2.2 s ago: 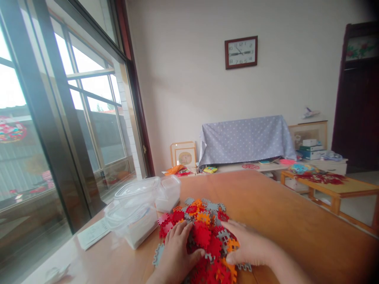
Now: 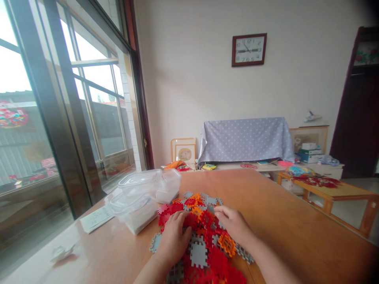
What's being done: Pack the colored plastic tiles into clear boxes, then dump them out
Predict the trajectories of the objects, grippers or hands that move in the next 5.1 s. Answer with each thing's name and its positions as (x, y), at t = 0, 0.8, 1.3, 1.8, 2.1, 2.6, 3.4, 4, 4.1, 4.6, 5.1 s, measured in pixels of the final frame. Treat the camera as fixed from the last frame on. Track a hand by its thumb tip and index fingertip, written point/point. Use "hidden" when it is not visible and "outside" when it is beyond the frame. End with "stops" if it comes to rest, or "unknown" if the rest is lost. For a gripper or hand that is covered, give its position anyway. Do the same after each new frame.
pile of colored plastic tiles: (198, 235) (195, 227) (196, 227) (197, 230) (194, 230) (188, 231) (187, 233) (188, 232) (187, 232) (184, 234) (185, 235)
gray lattice tile: (245, 252) (245, 252) (245, 252) (245, 252) (245, 252) (245, 252) (245, 252) (245, 259) (241, 254) (215, 219) hidden
left hand: (188, 229)/(192, 216) (236, 276)/(238, 266) (209, 235)/(210, 226) (195, 223)/(193, 213) (210, 241)/(207, 222) (209, 246)/(209, 228) (201, 239)/(204, 215) (201, 239)/(205, 223) (201, 240)/(205, 223) (199, 239)/(200, 220) (201, 241)/(202, 219)
right hand: (218, 213)/(213, 211) (229, 224)/(230, 213) (230, 226)/(229, 218) (223, 249)/(219, 217) (225, 239)/(217, 219) (222, 237)/(217, 223) (220, 207)/(216, 199) (241, 257)/(234, 239) (240, 255)/(235, 240) (219, 217)/(220, 219) unknown

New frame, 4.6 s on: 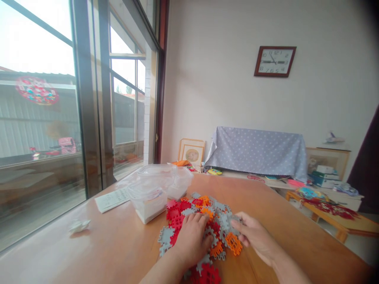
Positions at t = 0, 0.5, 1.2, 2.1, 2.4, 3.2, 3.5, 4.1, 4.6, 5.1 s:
pile of colored plastic tiles: (195, 231) (196, 231) (198, 233) (198, 235) (199, 233) (200, 231) (197, 231) (201, 232) (202, 223) (205, 217)
red lattice tile: hidden hidden (234, 224) (239, 263) (239, 266) (240, 262) (239, 241) hidden hidden hidden
orange lattice tile: (234, 243) (234, 243) (234, 243) (234, 243) (242, 249) (248, 256) (246, 241) (224, 226) hidden hidden
left hand: (211, 239)/(212, 220) (213, 241)/(215, 220) (213, 241)/(213, 228) (214, 241)/(213, 227) (213, 239)/(212, 226) (226, 262)/(230, 251) (222, 252)/(223, 245) (197, 219)/(202, 218) (191, 212)/(190, 209) (195, 217)/(196, 214)

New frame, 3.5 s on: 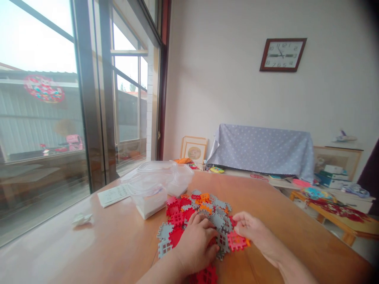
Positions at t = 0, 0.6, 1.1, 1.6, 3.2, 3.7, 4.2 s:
pile of colored plastic tiles: (195, 229) (199, 230) (200, 220) (203, 214) (207, 212) (211, 216) (210, 218)
orange lattice tile: (244, 241) (223, 224) hidden hidden hidden hidden hidden
left hand: (219, 250)/(221, 244) (196, 216)/(201, 215) (190, 209)/(189, 206) (193, 214)/(195, 211) (204, 197)/(203, 192) (207, 195)/(203, 194) (211, 195)/(206, 192)
right hand: (236, 228)/(233, 223) (230, 214)/(227, 208) (193, 254)/(187, 244) (205, 238)/(201, 225) (215, 223)/(209, 216) (212, 232)/(212, 215) (214, 232)/(213, 217)

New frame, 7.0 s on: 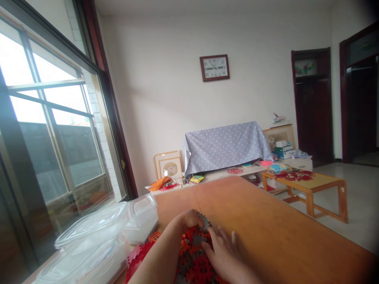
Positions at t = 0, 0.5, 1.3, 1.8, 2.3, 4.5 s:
pile of colored plastic tiles: (191, 254) (189, 263) outside (171, 268) (167, 282) (173, 283)
left hand: (206, 228)/(205, 223) (194, 222)/(191, 213) (166, 280)/(168, 270) outside/(170, 273) (153, 277)/(157, 267) outside/(182, 265)
right hand: (205, 242)/(207, 228) (206, 232)/(207, 224) (194, 249)/(194, 239) outside/(179, 256) (196, 254)/(192, 246) outside/(213, 262)

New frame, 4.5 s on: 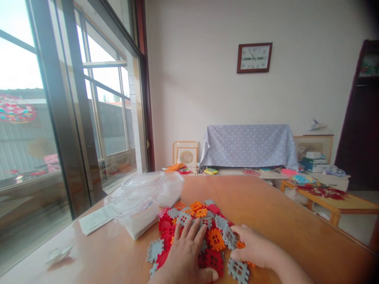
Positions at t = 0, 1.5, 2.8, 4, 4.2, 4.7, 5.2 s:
pile of colored plastic tiles: (198, 237) (200, 235) (193, 231) (194, 238) stops
solid gray square tile: hidden (223, 221) (231, 220) (239, 227) (239, 236) stops
left hand: (214, 275)/(208, 226) (182, 230)/(188, 222) (219, 281)/(220, 240) (193, 241)/(197, 235) (192, 240)/(193, 238) (188, 255)/(198, 242) (190, 265)/(204, 241)
right hand: (235, 255)/(230, 234) (235, 230)/(226, 221) (231, 222)/(229, 224) (241, 224)/(241, 224) (242, 234)/(244, 233) (240, 247)/(235, 232) (234, 228)/(232, 219)

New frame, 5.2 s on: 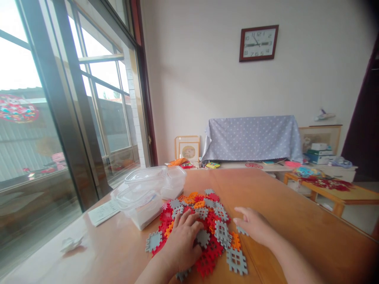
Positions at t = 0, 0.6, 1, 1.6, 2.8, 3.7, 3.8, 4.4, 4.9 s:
pile of colored plastic tiles: (197, 231) (197, 231) (197, 231) (197, 231) (197, 231) (197, 231) (197, 231) (197, 231) (194, 241)
solid gray square tile: (203, 237) (208, 225) (213, 224) (218, 224) (242, 224) (241, 224) (241, 224) (242, 225) (244, 226)
left hand: (194, 252)/(207, 231) (204, 227)/(210, 224) (211, 237)/(215, 220) (213, 227)/(208, 217) (202, 219)/(202, 221) (200, 220)/(201, 221) (199, 219)/(200, 221) (202, 224)/(200, 216) (193, 250)/(180, 215)
right hand: (236, 219)/(235, 210) (219, 213)/(215, 214) (219, 219)/(217, 215) (220, 232)/(214, 215) (248, 233)/(240, 226) (245, 233)/(241, 224) (245, 233)/(241, 224) (243, 232)/(241, 218) (214, 268)/(209, 216)

